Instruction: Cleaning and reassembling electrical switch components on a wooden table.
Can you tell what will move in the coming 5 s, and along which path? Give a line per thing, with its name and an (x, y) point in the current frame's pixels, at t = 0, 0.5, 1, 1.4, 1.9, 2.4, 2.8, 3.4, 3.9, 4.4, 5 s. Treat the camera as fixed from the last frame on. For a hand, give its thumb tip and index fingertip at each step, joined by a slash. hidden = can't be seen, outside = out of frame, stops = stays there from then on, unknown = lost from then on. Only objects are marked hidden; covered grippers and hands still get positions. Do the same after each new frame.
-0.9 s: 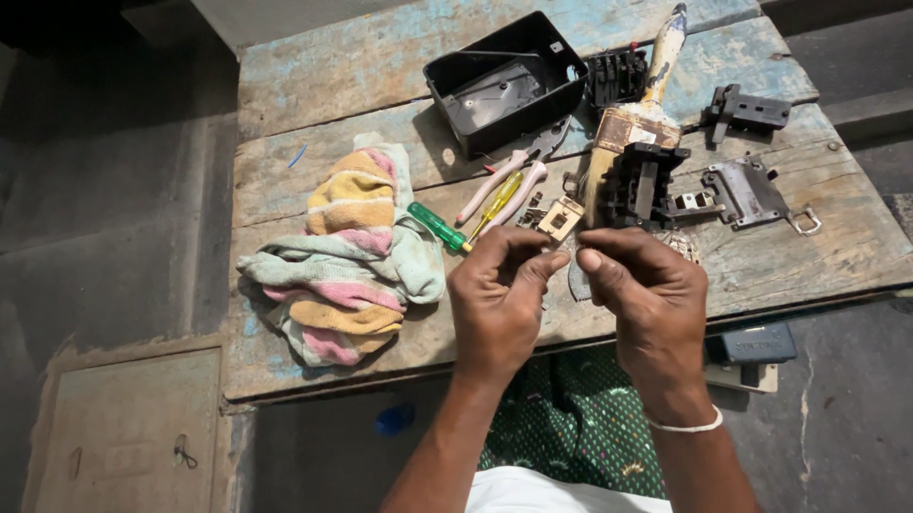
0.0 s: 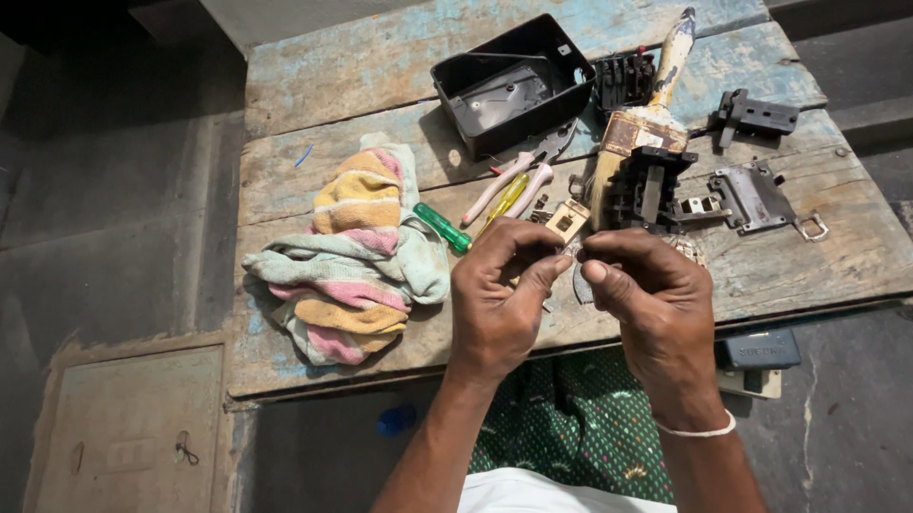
small metal coil spring: (575, 252) (580, 268) (580, 281) (577, 282) (576, 272) (583, 272) (578, 267) (569, 254) (571, 250) stops
left hand: (565, 259)/(559, 244) (561, 260)/(559, 244) (566, 271)/(562, 220) (573, 281)/(567, 220) (565, 264)/(575, 251) (562, 265)/(579, 262) (564, 265)/(580, 267) (556, 249)/(562, 236) (557, 254)/(563, 239) (572, 262)/(577, 243) (560, 254)/(562, 247)
right hand: (592, 272)/(594, 244) (589, 279)/(587, 255) (577, 320)/(577, 244) (576, 315)/(570, 260) (576, 284)/(583, 275) (576, 288)/(579, 254) (572, 279)/(581, 274) (579, 275)/(583, 236) (581, 265)/(584, 243) (582, 268)/(580, 244) (593, 264)/(597, 245)

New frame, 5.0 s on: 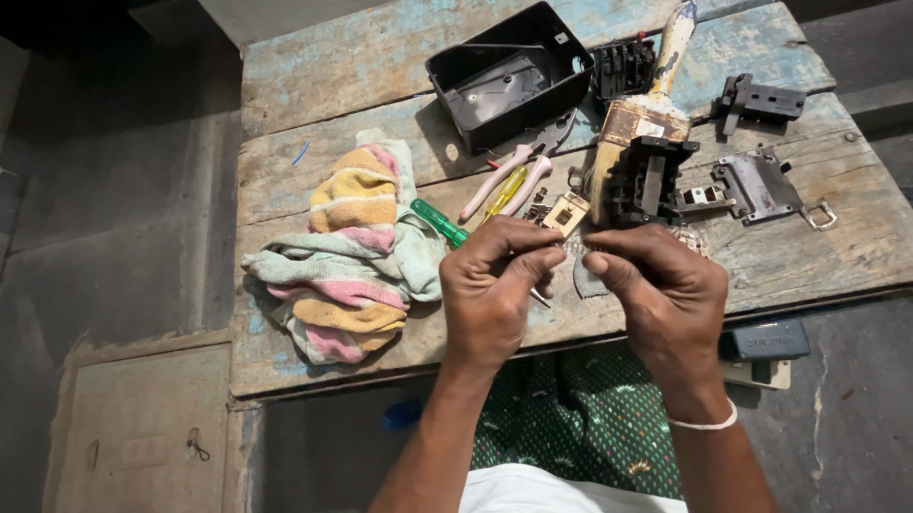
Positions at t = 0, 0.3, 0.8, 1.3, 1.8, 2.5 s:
left hand: (556, 249)/(557, 242) (551, 251)/(555, 244) (546, 249)/(547, 239) (575, 264)/(573, 227) (570, 263)/(574, 249) (572, 260)/(573, 248)
right hand: (590, 258)/(594, 239) (601, 255)/(604, 236) (609, 250)/(613, 233) (588, 264)/(593, 239) stops

